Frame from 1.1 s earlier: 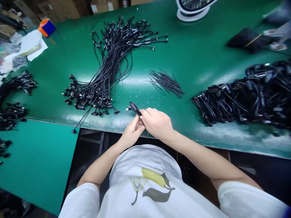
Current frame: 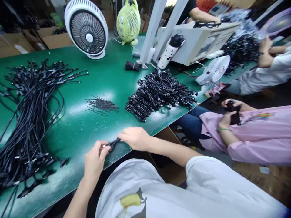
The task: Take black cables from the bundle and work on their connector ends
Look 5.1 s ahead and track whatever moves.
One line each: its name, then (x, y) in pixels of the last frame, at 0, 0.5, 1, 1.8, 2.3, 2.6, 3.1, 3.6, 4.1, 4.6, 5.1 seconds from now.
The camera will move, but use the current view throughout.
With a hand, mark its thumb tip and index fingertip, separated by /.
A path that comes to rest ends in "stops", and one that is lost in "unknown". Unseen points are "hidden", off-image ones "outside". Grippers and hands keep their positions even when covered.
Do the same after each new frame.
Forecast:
black cable with connectors: outside outside (6, 207) outside hidden hidden outside (64, 190) (61, 172) (33, 166) (35, 173)
left hand: (105, 146)/(104, 142) (55, 171)/(59, 162) outside unknown

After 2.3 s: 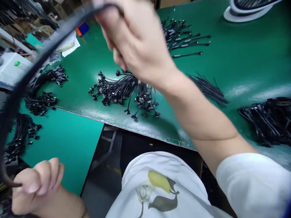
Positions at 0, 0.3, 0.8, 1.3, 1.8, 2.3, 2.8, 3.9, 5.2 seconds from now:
black cable with connectors: (64, 31) outside (103, 118) (170, 134) (169, 118) (148, 100) (153, 104) (182, 119) (196, 139)
right hand: (104, 47)/(104, 66) (91, 10)/(104, 39) (135, 121)/(141, 120) (169, 111)/(171, 113) (180, 104)/(178, 104) (196, 122)/(188, 118) (214, 118)/(201, 118) (194, 109)/(180, 115) (187, 108)/(181, 118)

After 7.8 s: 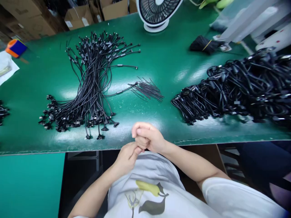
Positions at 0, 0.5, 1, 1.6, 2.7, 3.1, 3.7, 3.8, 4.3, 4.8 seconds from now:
black cable with connectors: (126, 140) (120, 133) (124, 130) (128, 130) (120, 121) (120, 122) (119, 129) (120, 129) (123, 128) (123, 135)
black twist tie: hidden hidden (134, 120) hidden (121, 121) (120, 122) (119, 127) (120, 128) (123, 128) (125, 135)
left hand: (142, 146)/(144, 153) (120, 134)/(124, 133) (123, 133)/(127, 126) (125, 133)/(130, 135) (119, 122)/(122, 116) (119, 120)/(122, 116) (120, 124)/(118, 130) (122, 124)/(118, 131) (123, 124)/(125, 127) (121, 131)/(129, 136)

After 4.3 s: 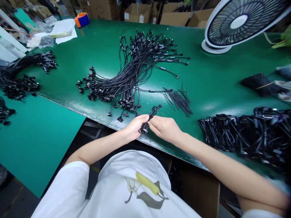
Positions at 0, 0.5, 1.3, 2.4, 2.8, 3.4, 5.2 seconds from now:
black cable with connectors: (150, 119) (151, 124) (154, 141) (155, 121) (162, 119) (155, 116) hidden
black twist tie: (149, 119) (153, 124) (154, 134) (157, 119) hidden hidden hidden
left hand: (152, 116)/(152, 119) (150, 120)/(154, 128) (151, 134)/(154, 133) (160, 124)/(162, 119) (156, 125)/(162, 116) (156, 120)/(160, 116) (105, 86)/(107, 84)
right hand: (150, 122)/(153, 128) (153, 124)/(156, 133) (157, 128)/(159, 136) (163, 122)/(156, 122) (160, 121)/(159, 124) (154, 122)/(154, 116) unknown

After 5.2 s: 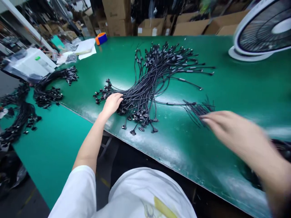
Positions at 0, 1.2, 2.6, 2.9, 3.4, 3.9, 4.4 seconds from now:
black cable with connectors: hidden (125, 105) (162, 113) (169, 133) (174, 139) (183, 147) (180, 151)
left hand: (121, 98)/(123, 96) (115, 121)/(113, 125) (139, 113)/(145, 113) (164, 128)/(165, 130) (170, 137)/(168, 145) (178, 147)/(173, 155) (183, 154)/(181, 162)

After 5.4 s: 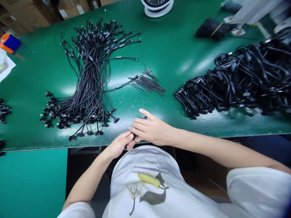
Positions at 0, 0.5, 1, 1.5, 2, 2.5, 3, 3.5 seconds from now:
black cable with connectors: (138, 132) (133, 141) (133, 138) (121, 129) (122, 127) (128, 145) (135, 151) (124, 130)
black twist tie: hidden hidden hidden hidden (130, 123) (123, 126) (128, 133) (127, 129)
left hand: (135, 135)/(135, 141) (134, 139)/(132, 144) (132, 138)/(133, 143) (123, 131)/(126, 133) (123, 130)/(129, 125) (130, 147)/(139, 148) (133, 153)/(141, 154) (124, 135)/(126, 129)
right hand: (137, 137)/(132, 131) (137, 138)/(140, 138) (136, 132)/(135, 129) (154, 77)/(155, 77) (134, 121)/(135, 122) (123, 138)/(130, 139) (129, 147)/(135, 145) (132, 133)/(127, 131)

